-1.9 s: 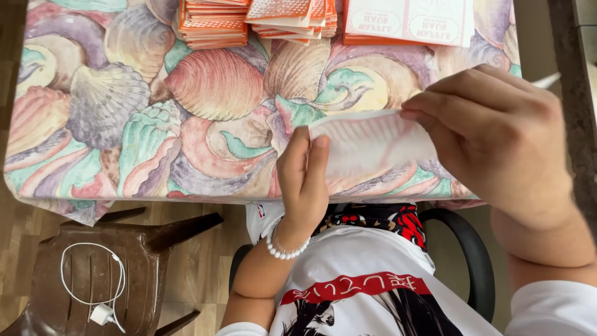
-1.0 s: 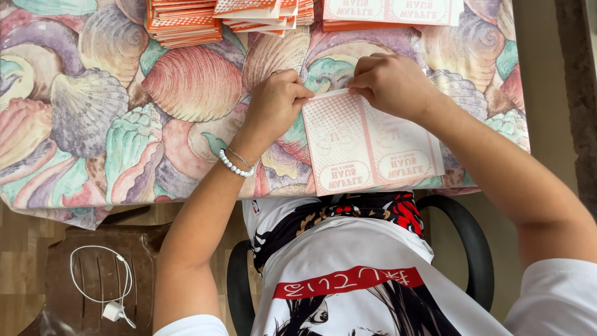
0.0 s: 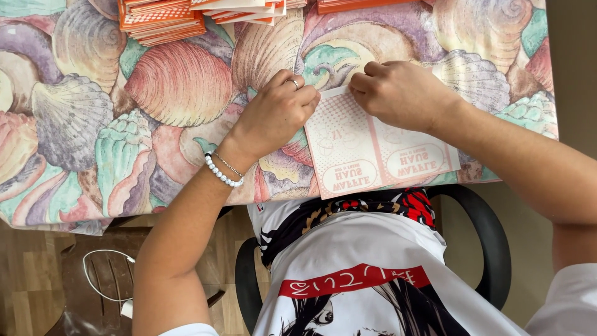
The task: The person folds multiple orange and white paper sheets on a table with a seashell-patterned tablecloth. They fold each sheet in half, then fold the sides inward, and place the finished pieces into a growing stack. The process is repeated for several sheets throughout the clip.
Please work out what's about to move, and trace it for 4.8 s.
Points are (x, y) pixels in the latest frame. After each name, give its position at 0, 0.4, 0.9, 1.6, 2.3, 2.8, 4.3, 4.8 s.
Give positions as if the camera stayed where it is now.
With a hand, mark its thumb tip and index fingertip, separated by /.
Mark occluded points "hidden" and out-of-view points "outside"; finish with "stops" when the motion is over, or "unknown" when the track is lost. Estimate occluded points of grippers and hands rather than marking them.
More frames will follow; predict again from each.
orange and white Waffle Haus paper sheet: (375, 133) (376, 135) (378, 133) (366, 129) (365, 133) (363, 133) (361, 138) (361, 137)
left hand: (315, 96)/(307, 106) (312, 99)/(315, 97) (315, 95)/(307, 104) (311, 120)/(325, 81) (317, 129)/(326, 87) (325, 110)/(342, 81) (337, 106)/(360, 77) (334, 110)/(359, 77)
right hand: (365, 88)/(372, 94) (353, 98)/(340, 90) (359, 99)/(333, 90) (357, 90)/(357, 92) (364, 94)/(369, 96) (383, 86)/(375, 81) (411, 73)/(415, 83) (406, 78)/(413, 89)

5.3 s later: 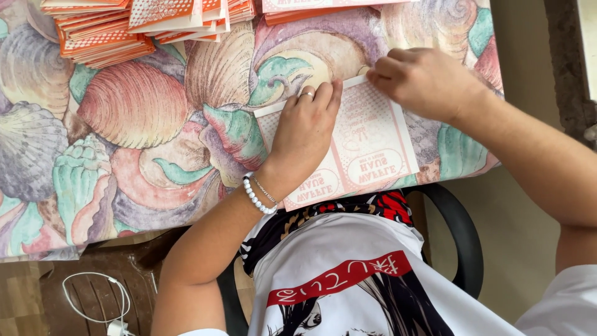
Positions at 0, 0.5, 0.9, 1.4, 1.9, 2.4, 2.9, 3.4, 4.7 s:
orange and white Waffle Haus paper sheet: (335, 145) (334, 141) (339, 139) (342, 137) (342, 139) (347, 138) (384, 83) (339, 95) (343, 147)
left hand: (321, 111)/(339, 81) (327, 110)/(340, 78) (332, 104)/(345, 75) (338, 106)/(348, 78) (336, 105)/(345, 76) (338, 87)/(346, 71) (304, 83)/(303, 79) (251, 111)/(275, 119) (255, 157)/(236, 123)
right hand: (382, 81)/(377, 78) (381, 72)/(389, 83) (377, 83)/(371, 77) (372, 78)/(376, 71) (406, 72)/(393, 65) (460, 71)/(446, 37) (428, 106)/outside (348, 86)/(374, 68) (258, 90)/(253, 92)

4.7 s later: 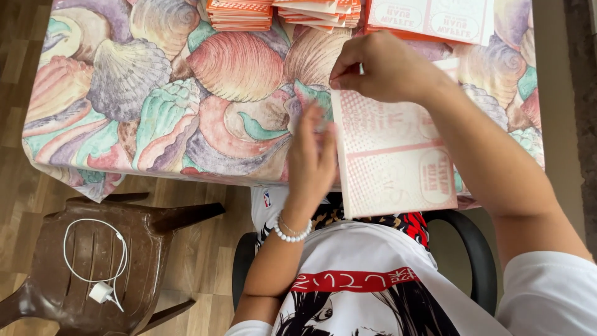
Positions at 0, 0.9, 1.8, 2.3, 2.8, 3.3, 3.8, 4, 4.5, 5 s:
orange and white Waffle Haus paper sheet: (396, 145) (372, 144) (375, 144) (372, 143) (371, 145) (372, 147) (371, 146) (370, 146) (367, 149) (363, 152)
left hand: (331, 128)/(317, 101) (321, 119)/(325, 93) (323, 118)/(325, 94) (323, 115)/(321, 93) (321, 117)/(319, 94) (322, 118)/(325, 92) (321, 118)/(324, 88) (321, 117)/(334, 94) (315, 122)/(328, 94) (322, 116)/(327, 100)
right hand: (340, 82)/(335, 83) (330, 96)/(324, 90) (330, 92)/(323, 93) (332, 97)/(324, 99) (339, 96)/(338, 98) (335, 97)/(350, 104) (334, 97)/(349, 104) (337, 101)/(346, 106) (354, 100)/(360, 106) (376, 98)/(365, 95)

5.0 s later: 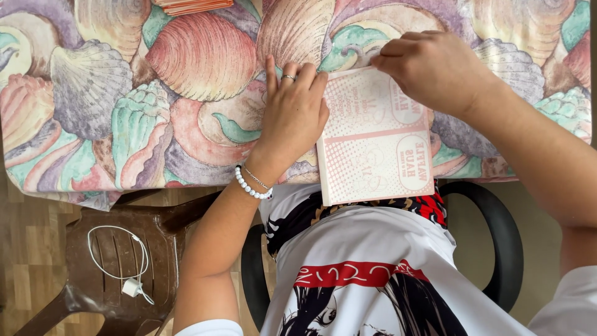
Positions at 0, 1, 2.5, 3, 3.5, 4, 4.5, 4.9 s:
orange and white Waffle Haus paper sheet: (374, 134) (371, 133) (371, 132) (369, 131) (369, 131) (375, 137) (406, 108) (406, 103)
left hand: (322, 97)/(326, 77) (323, 93)/(341, 68) (337, 96)/(360, 61) (336, 96)/(361, 62) (330, 96)/(361, 62) (353, 87)/(344, 81) (306, 116)/(301, 90) (332, 123)/(329, 111)
right hand: (385, 65)/(372, 63) (389, 70)/(399, 86) (404, 67)/(403, 71) (398, 71)/(372, 65) (453, 46)/(419, 59) (451, 97)/(461, 55) (416, 107)/(437, 88) (413, 99)/(433, 86)

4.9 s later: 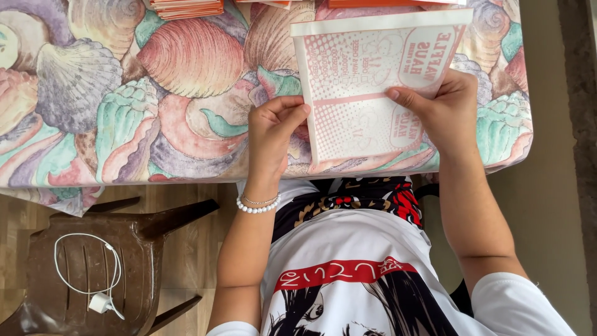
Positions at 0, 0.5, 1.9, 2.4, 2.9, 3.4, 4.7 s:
orange and white Waffle Haus paper sheet: (375, 91) (371, 93) (357, 110) (358, 112) (359, 112) stops
left hand: (312, 108)/(309, 99) (307, 102)/(306, 92) (315, 151)/(313, 132) (308, 154)/(314, 135) (306, 149)/(313, 136) (305, 98)/(309, 87) (293, 100)/(309, 84)
right hand: (380, 89)/(397, 79) (387, 96)/(394, 84) (335, 144)/(336, 143) (329, 146)/(327, 151) (329, 145)/(325, 151) (325, 153)/(317, 149) (326, 156)/(319, 148)

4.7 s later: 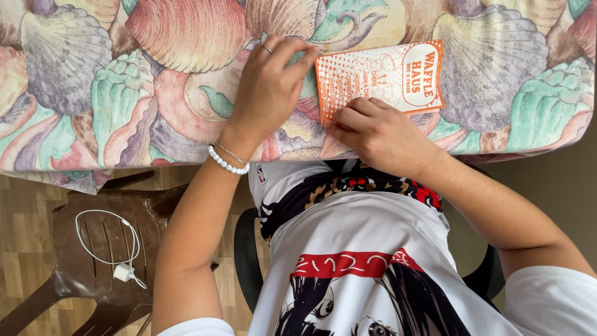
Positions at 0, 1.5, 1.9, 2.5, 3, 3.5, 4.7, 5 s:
orange and white Waffle Haus paper sheet: (381, 83) (382, 81) (382, 81) (375, 83) (372, 86) (377, 98) (388, 119) (382, 18)
left hand: (300, 68)/(318, 48) (338, 119)/(331, 65) (335, 118)/(329, 64) (331, 120)/(322, 60) (326, 129)/(321, 70) (334, 138)/(335, 82) (355, 129)/(349, 97) (333, 46)/(315, 18)
right hand: (336, 134)/(329, 124) (388, 115)/(373, 112) (384, 116)/(372, 115) (356, 76)/(355, 49) (429, 78)/(447, 65) (401, 136)/(397, 130) (439, 103)/(455, 59) (442, 116)/(462, 72)

